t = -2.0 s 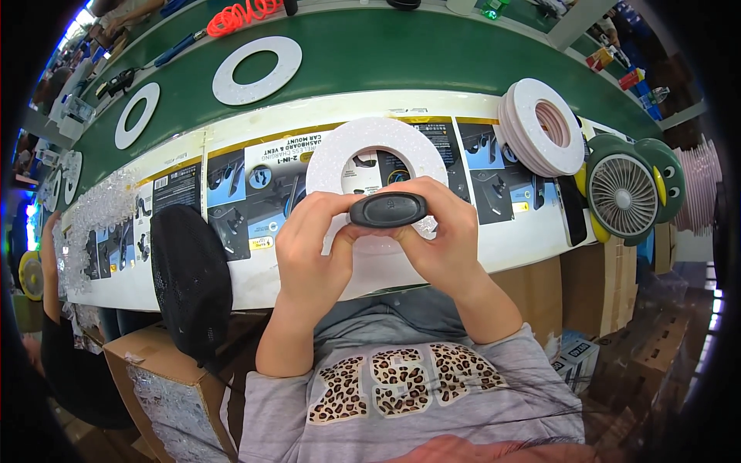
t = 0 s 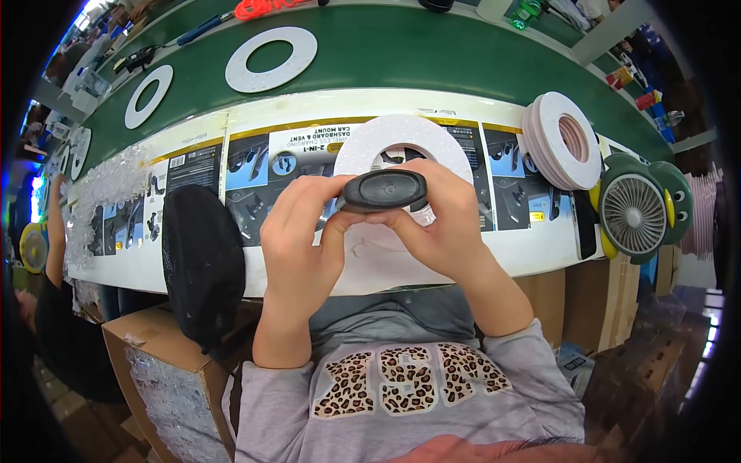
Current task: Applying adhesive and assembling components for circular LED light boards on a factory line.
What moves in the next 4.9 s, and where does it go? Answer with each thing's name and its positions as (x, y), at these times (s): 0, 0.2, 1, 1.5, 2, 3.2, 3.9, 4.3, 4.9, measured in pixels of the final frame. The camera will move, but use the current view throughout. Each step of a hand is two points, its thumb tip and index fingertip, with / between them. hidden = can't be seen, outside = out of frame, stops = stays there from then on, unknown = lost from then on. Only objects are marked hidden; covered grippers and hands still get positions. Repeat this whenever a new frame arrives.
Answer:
black glue bottle: (384, 191) (378, 188) (387, 179) (397, 166) (395, 166) (543, 152) (391, 119) (380, 123) (372, 121)
white ring-shaped LED board: (402, 181) (402, 181) (402, 181) (402, 181) (402, 181) (407, 49) (380, 49) stops
left hand: (351, 209)/(352, 183) (343, 205)/(340, 182) (356, 196)/(352, 170) (363, 183)/(362, 161) (362, 182)/(361, 160) (392, 83)/(408, 50) (369, 149)/(363, 116) (356, 145)/(354, 122) (352, 148)/(344, 122)
right hand: (373, 214)/(383, 182) (367, 210)/(379, 180) (374, 204)/(389, 167) (389, 188)/(397, 158) (385, 188)/(395, 156) (565, 163)/(544, 140) (385, 144)/(394, 116) (377, 143)/(387, 121) (371, 145)/(380, 120)

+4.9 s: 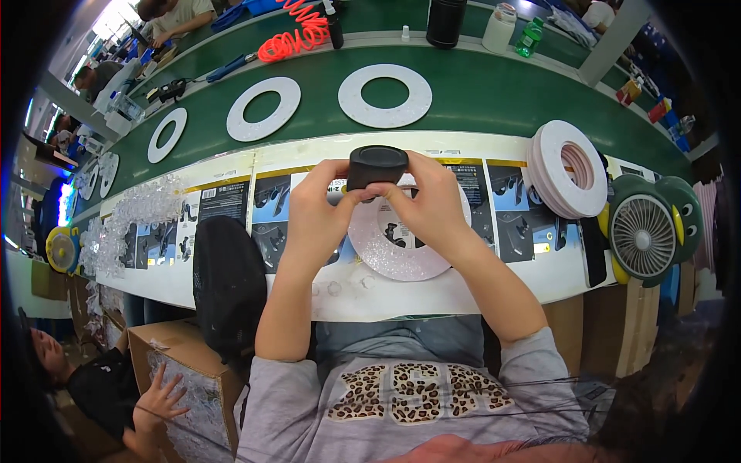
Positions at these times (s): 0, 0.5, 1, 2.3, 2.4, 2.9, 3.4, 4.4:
black glue bottle: (376, 168) (358, 170) (358, 171) (367, 204) (371, 205) (387, 207) (385, 205) (416, 232)
left hand: (360, 192)/(352, 169) (342, 191)/(334, 173) (343, 194)/(335, 174) (351, 226)/(339, 211) (355, 226)/(343, 211) (371, 223)/(362, 211) (369, 222)/(359, 210) (392, 246)/(390, 232)
right hand: (375, 190)/(383, 167) (358, 189)/(366, 169) (358, 192)/(367, 170) (366, 225)/(380, 204) (369, 226)/(382, 203) (388, 222)/(399, 198) (386, 222)/(398, 203) (413, 247)/(426, 227)

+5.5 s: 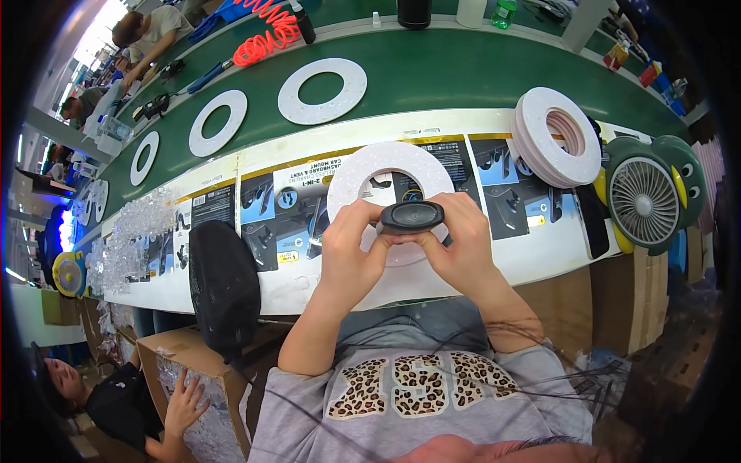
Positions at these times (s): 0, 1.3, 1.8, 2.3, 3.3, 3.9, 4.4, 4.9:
black glue bottle: (410, 218) (404, 237) (396, 237) (386, 237) (461, 190) (383, 217) (382, 217) (390, 199)
left hand: (389, 234)/(384, 221) (385, 253)/(380, 240) (380, 255)/(370, 238) (370, 252)/(361, 239) (293, 234)/(291, 220) (281, 232)/(284, 220) stops
right hand: (410, 232)/(419, 212) (401, 250)/(413, 235) (392, 253)/(404, 230) (384, 247)/(395, 232) (469, 196)/(470, 174) (377, 232)/(385, 199) (382, 229)/(382, 202) (385, 214)/(401, 183)

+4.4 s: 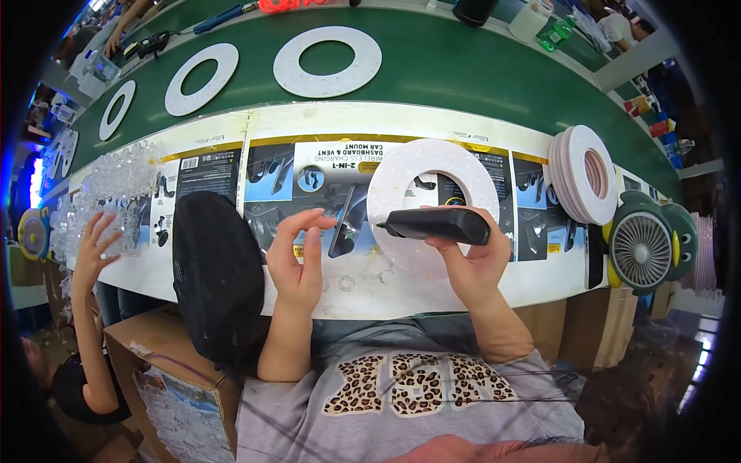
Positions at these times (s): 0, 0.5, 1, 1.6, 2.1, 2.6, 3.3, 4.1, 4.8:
black glue bottle: (435, 226) (453, 210) (527, 190) (547, 221) (548, 225) (537, 232) (522, 222) (517, 225) (514, 227)
left hand: (314, 228)/(317, 211) (313, 225)/(316, 206) (313, 218)/(317, 201) (313, 216)/(315, 200) (315, 219)/(318, 204) (318, 222)/(322, 208) (550, 160)/(539, 117) (534, 150)/(540, 201) (524, 155)/(529, 199)
right hand: (430, 238)/(441, 211) (446, 226)/(466, 194) (553, 195)/(539, 172) (570, 207)/(571, 181) (602, 209)/(564, 191) (584, 198)/(554, 219) (555, 177)/(516, 148) (561, 181)/(493, 188) (553, 183)/(495, 189)

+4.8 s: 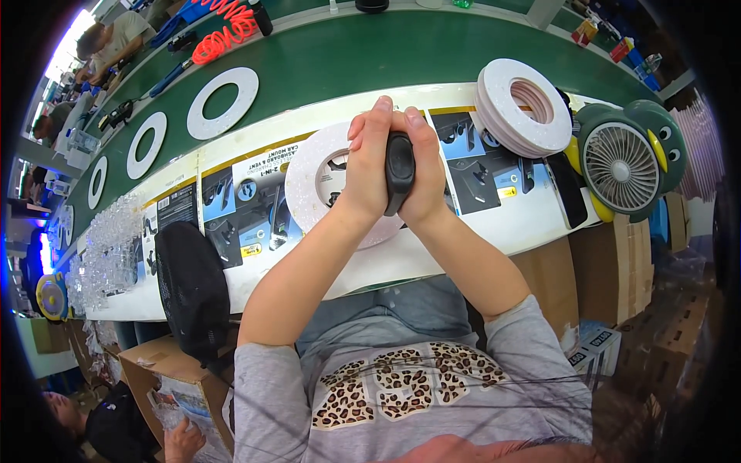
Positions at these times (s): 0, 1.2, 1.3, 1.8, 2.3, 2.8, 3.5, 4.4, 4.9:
black glue bottle: (398, 171) (411, 158) (412, 158) (412, 160) (436, 174) (434, 173) (425, 184) (424, 187) (440, 193)
left hand: (380, 101)/(418, 141) (391, 89)/(430, 127) (390, 89)/(431, 127) (397, 91)/(436, 128) (428, 100)/(462, 140) (418, 103)/(461, 143) (414, 110)/(453, 151) (413, 120)/(458, 159) (433, 118)/(475, 142)
right hand: (413, 111)/(361, 142) (432, 101)/(373, 125) (432, 101)/(373, 125) (432, 103)/(375, 129) (451, 123)/(397, 142) (453, 122)/(394, 146) (436, 130)/(387, 151) (437, 140)/(386, 161) (454, 136)/(398, 163)

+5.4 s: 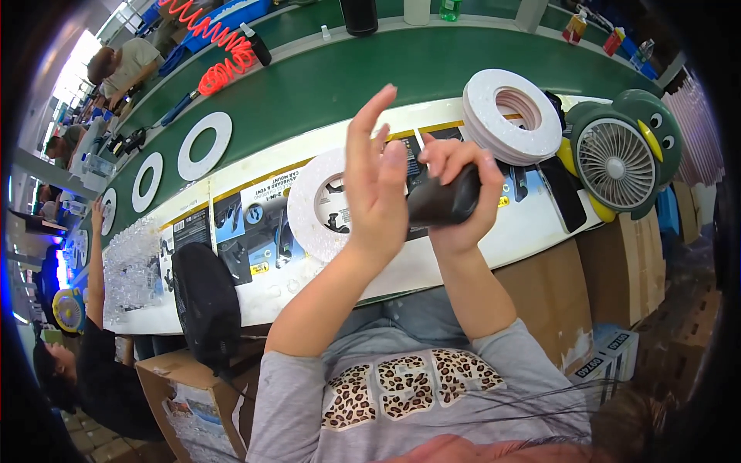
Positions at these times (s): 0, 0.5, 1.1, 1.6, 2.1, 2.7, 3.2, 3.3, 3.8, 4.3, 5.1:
black glue bottle: (440, 200) (468, 175) (467, 183) (421, 137) (384, 134) (381, 126) (384, 132) (385, 132) (386, 132) (385, 133) (403, 123)
white ring-shaped LED board: (347, 208) (347, 204) (290, 96) (267, 96) stops
left hand: (384, 143)/(382, 95) (357, 268)/(351, 230) (304, 142)/(290, 107) (287, 165)/(283, 153) (364, 168)/(359, 137) (375, 147)/(366, 119) (369, 150)/(363, 127) (369, 150)/(364, 128) (367, 148)/(364, 129) (367, 148)/(364, 131) (343, 120)/(346, 100)
right hand: (491, 158)/(446, 177) (507, 144)/(492, 154) (501, 144)/(487, 158) (465, 84)/(436, 109) (420, 79)/(391, 111) (383, 149)/(385, 120) (383, 151)/(387, 126) (383, 150)/(389, 126) (384, 148)/(389, 129) (383, 147)/(388, 128) (393, 137)/(401, 115)

